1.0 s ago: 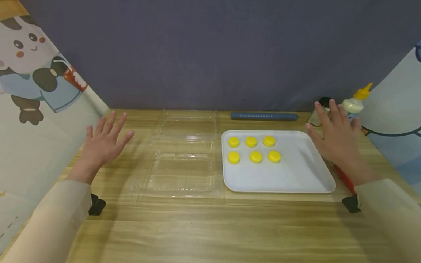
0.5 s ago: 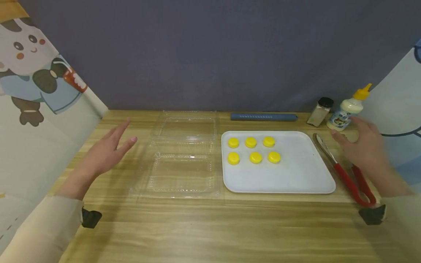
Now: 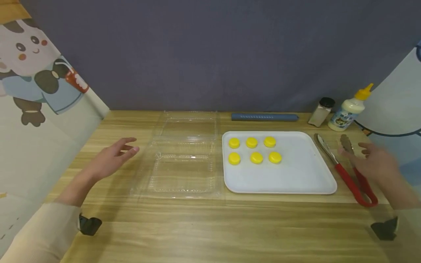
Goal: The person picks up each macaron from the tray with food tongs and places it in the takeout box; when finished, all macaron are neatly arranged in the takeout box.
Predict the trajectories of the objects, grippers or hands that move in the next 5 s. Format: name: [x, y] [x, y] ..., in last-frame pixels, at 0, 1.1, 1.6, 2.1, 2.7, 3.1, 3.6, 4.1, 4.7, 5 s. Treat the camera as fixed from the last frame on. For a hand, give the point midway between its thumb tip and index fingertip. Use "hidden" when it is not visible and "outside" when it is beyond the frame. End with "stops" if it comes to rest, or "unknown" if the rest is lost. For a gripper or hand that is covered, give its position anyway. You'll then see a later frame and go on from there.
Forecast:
red-handled metal tongs: [347, 169] [347, 169] [348, 169] [352, 162] [354, 153] [356, 147] [343, 145] [330, 154] [322, 162] [320, 164]
left hand: [137, 143] [144, 159] stops
right hand: [358, 148] [351, 166] [350, 170] [355, 158] unknown

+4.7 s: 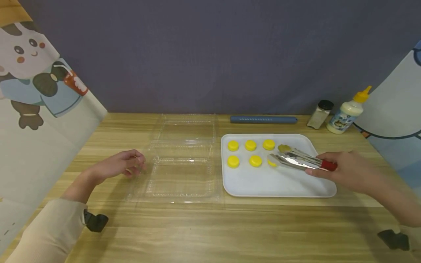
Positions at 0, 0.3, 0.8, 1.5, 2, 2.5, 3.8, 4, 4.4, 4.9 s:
red-handled metal tongs: [321, 164] [319, 167] [315, 167] [315, 166] [314, 156] [294, 145] [214, 147] [205, 148] [193, 155] [189, 159]
yellow macaron: [273, 161] [273, 161] [276, 159] [275, 156] [274, 145] [254, 137] [179, 148] [172, 150] [163, 159] [160, 163]
right hand: [317, 166] [314, 168] [308, 169] [309, 167] [309, 159] [289, 147] [206, 151] [197, 153] [186, 159] [182, 164]

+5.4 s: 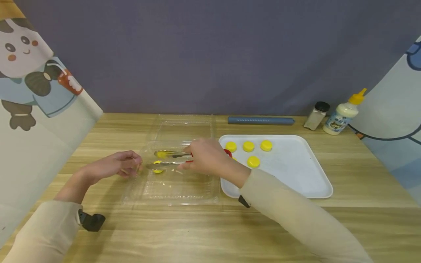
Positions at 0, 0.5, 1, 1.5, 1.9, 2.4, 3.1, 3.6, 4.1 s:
red-handled metal tongs: [191, 158] [207, 149] [240, 147] [270, 150] [287, 157] [298, 164] [293, 168] [292, 168] [293, 164]
right hand: [182, 162] [197, 152] [232, 149] [264, 152] [282, 159] [291, 166] [286, 170] [286, 170] [288, 165]

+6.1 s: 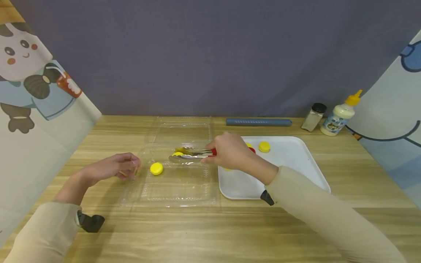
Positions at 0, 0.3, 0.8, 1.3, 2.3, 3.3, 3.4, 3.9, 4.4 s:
red-handled metal tongs: [212, 153] [206, 155] [203, 158] [202, 158] [220, 149] [261, 152] [263, 154] [268, 162] [266, 165]
yellow macaron: [178, 156] [174, 159] [173, 164] stops
right hand: [204, 157] [199, 160] [195, 164] [198, 168] [211, 152] [255, 154] [257, 156] [262, 165] [260, 169]

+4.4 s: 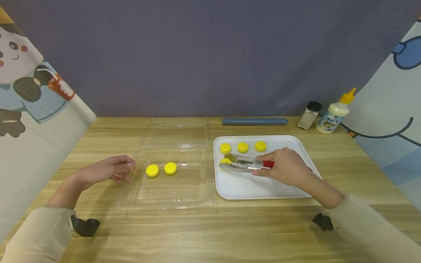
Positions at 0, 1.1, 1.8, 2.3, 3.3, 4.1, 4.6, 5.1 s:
red-handled metal tongs: [263, 164] [266, 161] [255, 150] [228, 153] [217, 161] [217, 161] [222, 159] [232, 157]
yellow macaron: [226, 163] [230, 154] [217, 145] [190, 152] [184, 165] [188, 167] stops
right hand: [257, 169] [261, 163] [248, 152] [220, 157] [209, 166] [213, 170] [212, 164] [223, 159]

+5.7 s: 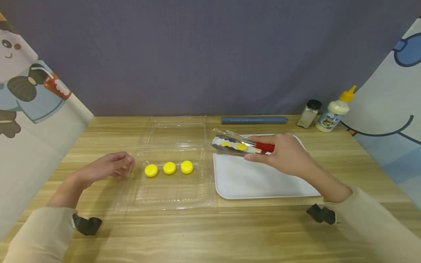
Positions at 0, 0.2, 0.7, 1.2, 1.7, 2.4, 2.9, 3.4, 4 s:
red-handled metal tongs: [257, 148] [266, 145] [288, 144] [298, 149] [297, 152] [294, 152] [295, 150] [287, 145] [256, 147]
yellow macaron: [260, 146] [260, 146] [260, 146] [260, 146] [261, 144] [261, 143] [262, 139] [250, 135] [215, 141]
right hand: [250, 149] [259, 145] [283, 144] [293, 149] [291, 153] [289, 153] [290, 150] [280, 146] [248, 148]

